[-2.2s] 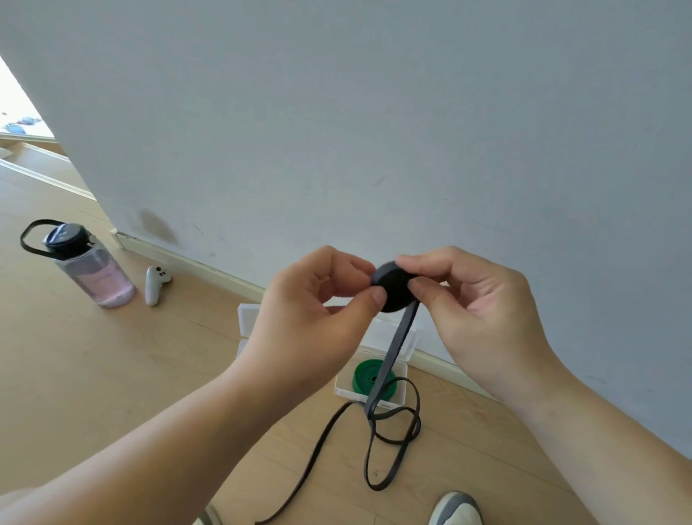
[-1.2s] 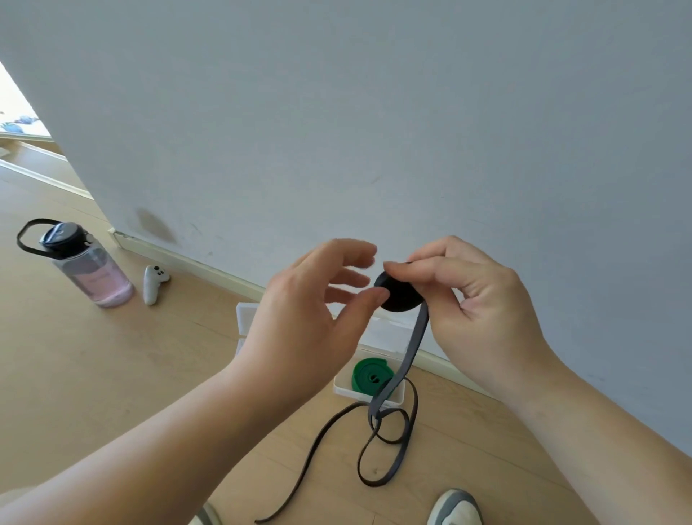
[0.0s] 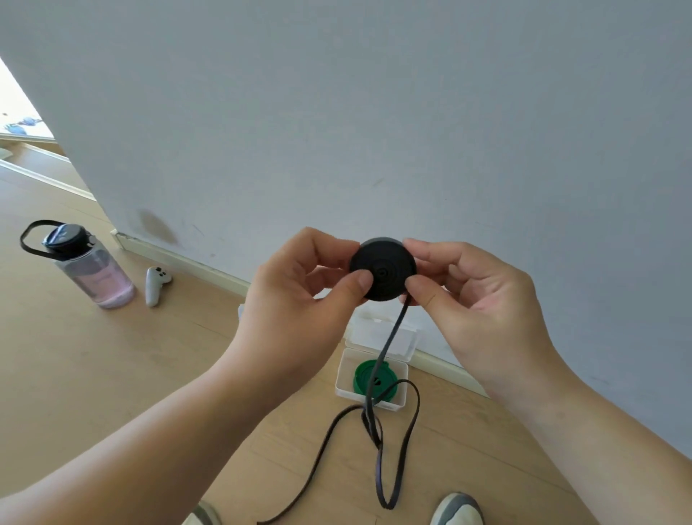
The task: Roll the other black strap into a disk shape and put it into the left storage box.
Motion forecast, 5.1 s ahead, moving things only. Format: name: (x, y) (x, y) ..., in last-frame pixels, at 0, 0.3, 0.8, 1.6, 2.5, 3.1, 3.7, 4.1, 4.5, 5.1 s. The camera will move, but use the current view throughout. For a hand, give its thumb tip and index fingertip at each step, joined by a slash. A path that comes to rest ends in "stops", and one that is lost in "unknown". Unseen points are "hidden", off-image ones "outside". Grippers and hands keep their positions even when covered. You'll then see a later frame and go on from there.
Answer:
black strap: (383, 268) (393, 295) (380, 252) (387, 287) (385, 263) (383, 277) (387, 303) (398, 296) (383, 286) (394, 301)
left hand: (364, 279)/(362, 267) (369, 296)/(373, 263) (358, 267)/(354, 253) (363, 281)/(370, 265) (353, 270)/(361, 249) (352, 279)/(368, 250) (358, 296)/(376, 269) (371, 290)/(365, 291) (354, 278)/(367, 250) (367, 300)/(385, 265)
right hand: (410, 282)/(404, 247) (414, 281)/(381, 268) (414, 273)/(422, 255) (405, 279)/(406, 258) (414, 276)/(412, 244) (405, 282)/(408, 252) (404, 286)/(400, 270) (421, 276)/(394, 261) (409, 279)/(410, 254) (419, 279)/(396, 270)

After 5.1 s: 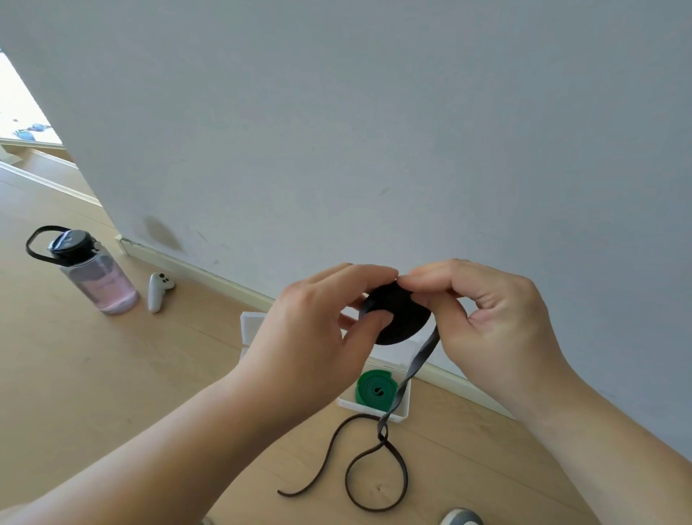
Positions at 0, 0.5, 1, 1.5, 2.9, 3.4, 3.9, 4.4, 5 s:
black strap: (400, 314) (398, 301) (393, 307) (404, 319) (396, 315) (398, 302) (391, 284) (393, 303) (393, 315)
left hand: (372, 313)/(391, 278) (375, 295)/(368, 290) (364, 295)/(378, 265) (384, 313)/(395, 279) (376, 306)/(390, 275) (373, 295)/(367, 277) (355, 282)/(359, 256) (370, 293)/(381, 266) (367, 299)/(389, 266)
right hand: (425, 292)/(402, 283) (424, 285)/(424, 269) (411, 293)/(413, 273) (417, 299)/(408, 283) (420, 291)/(398, 278) (419, 286)/(407, 265) (417, 282)/(422, 248) (414, 288)/(422, 265) (417, 290)/(401, 278)

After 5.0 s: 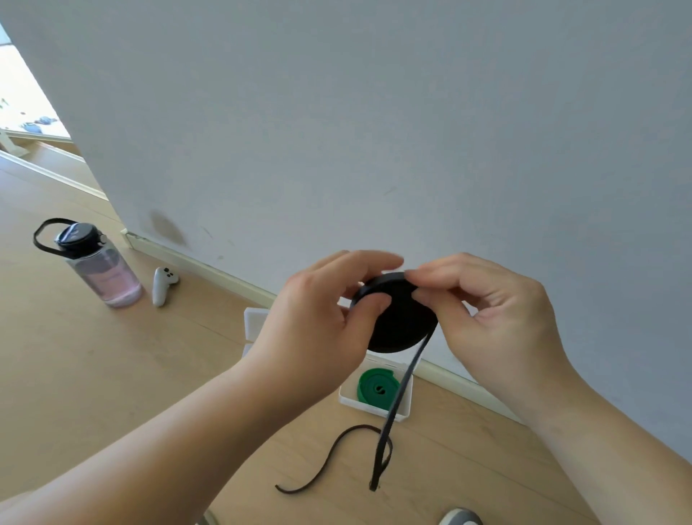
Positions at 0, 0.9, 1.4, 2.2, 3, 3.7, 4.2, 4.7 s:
black strap: (400, 314) (395, 280) (401, 302) (390, 285) (393, 287) (394, 289) (396, 318) (404, 316)
left hand: (374, 297)/(397, 265) (361, 271)/(365, 254) (370, 283)/(385, 267) (357, 265)/(368, 238) (354, 272)/(364, 245) (367, 275)/(372, 257) (370, 291)/(389, 269) (380, 304)/(394, 280)
right hand: (424, 289)/(409, 277) (431, 274)/(438, 250) (423, 279)/(426, 258) (426, 276)/(430, 253) (433, 275)/(432, 252) (426, 279)/(428, 254) (412, 291)/(422, 275) (429, 292)/(411, 287)

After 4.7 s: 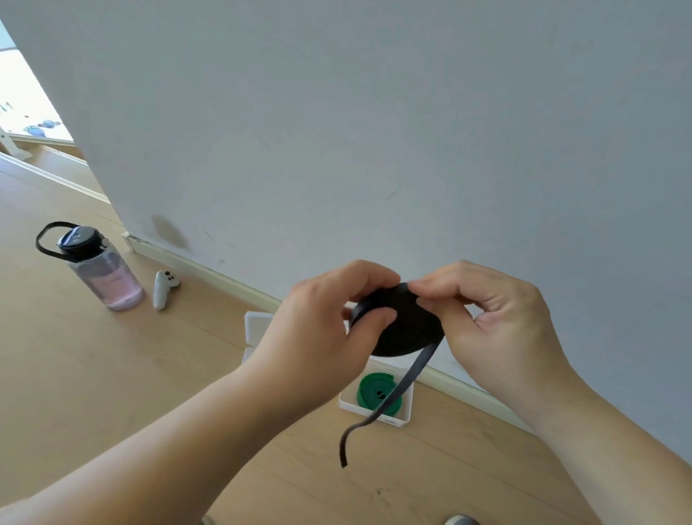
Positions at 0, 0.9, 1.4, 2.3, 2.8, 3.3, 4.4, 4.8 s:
left hand: (380, 310)/(395, 286) (367, 303)/(388, 279) (375, 300)/(376, 277) (377, 305)/(386, 274) (363, 295)/(384, 269) (385, 303)/(394, 274) (368, 295)/(394, 267) (378, 300)/(385, 269)
right hand: (429, 298)/(411, 293) (419, 295)/(420, 283) (443, 288)/(419, 283) (441, 293)/(409, 288) (426, 294)/(429, 274) (435, 302)/(416, 297) (431, 290)/(436, 276) (431, 294)/(418, 282)

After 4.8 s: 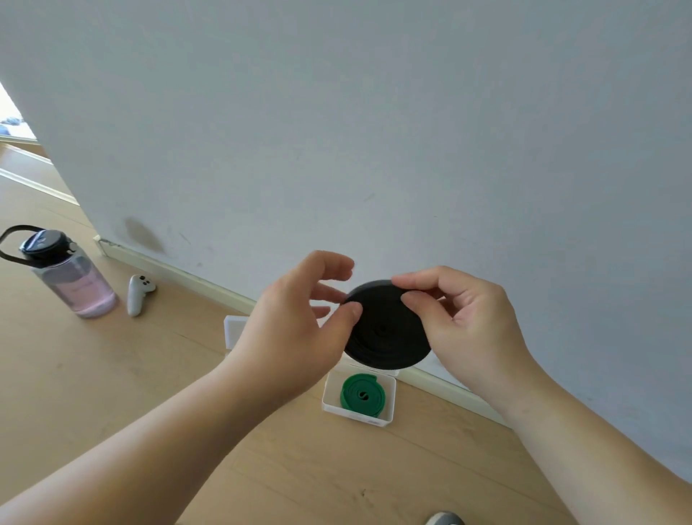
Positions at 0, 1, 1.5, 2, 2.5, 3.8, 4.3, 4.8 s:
black strap: (386, 326) (246, 327) (241, 355) (251, 371) (253, 374) (257, 395) stops
left hand: (355, 303)/(361, 271) (226, 304)/(240, 293) (225, 349)/(231, 339) (230, 360)/(238, 355) (240, 373)/(247, 354) (255, 407)/(252, 377) (259, 419)/(255, 381) (263, 405)/(258, 369)
right hand: (407, 296)/(393, 284) (271, 300)/(275, 297) (259, 348)/(258, 341) (266, 357)/(260, 351) (267, 360)/(256, 358) (267, 378)/(262, 376) (272, 404)/(262, 372) (270, 403)/(263, 372)

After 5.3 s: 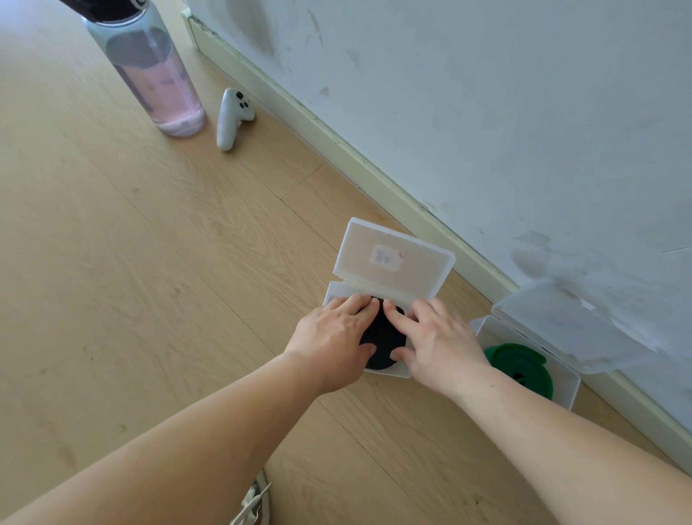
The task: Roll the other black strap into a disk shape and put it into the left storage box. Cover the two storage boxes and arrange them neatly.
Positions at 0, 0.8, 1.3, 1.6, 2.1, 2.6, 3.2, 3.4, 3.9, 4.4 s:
black strap: (383, 336) (367, 332) (360, 330) (382, 334) hidden hidden hidden hidden hidden hidden
clear plastic storage box with label: (379, 316) (371, 325) (357, 321) (376, 337) (386, 332) (382, 331) (386, 311) (385, 310) (372, 328) (364, 331)
left hand: (377, 339)/(379, 288) (330, 308)/(340, 252) (337, 375)/(330, 348) (365, 343)/(367, 315) (371, 311)/(376, 294) (372, 312)/(374, 295) (376, 290)/(360, 253) (377, 290)/(360, 259) (369, 322)/(341, 293) (337, 312)/(344, 294)
right hand: (388, 344)/(385, 293) (384, 306)/(391, 253) (359, 364)/(372, 309) (373, 349)/(373, 308) (382, 330)/(386, 294) (383, 325)/(382, 289) (388, 303)/(390, 278) (387, 301)/(385, 282) (383, 320)/(383, 296) (384, 331)/(384, 305)

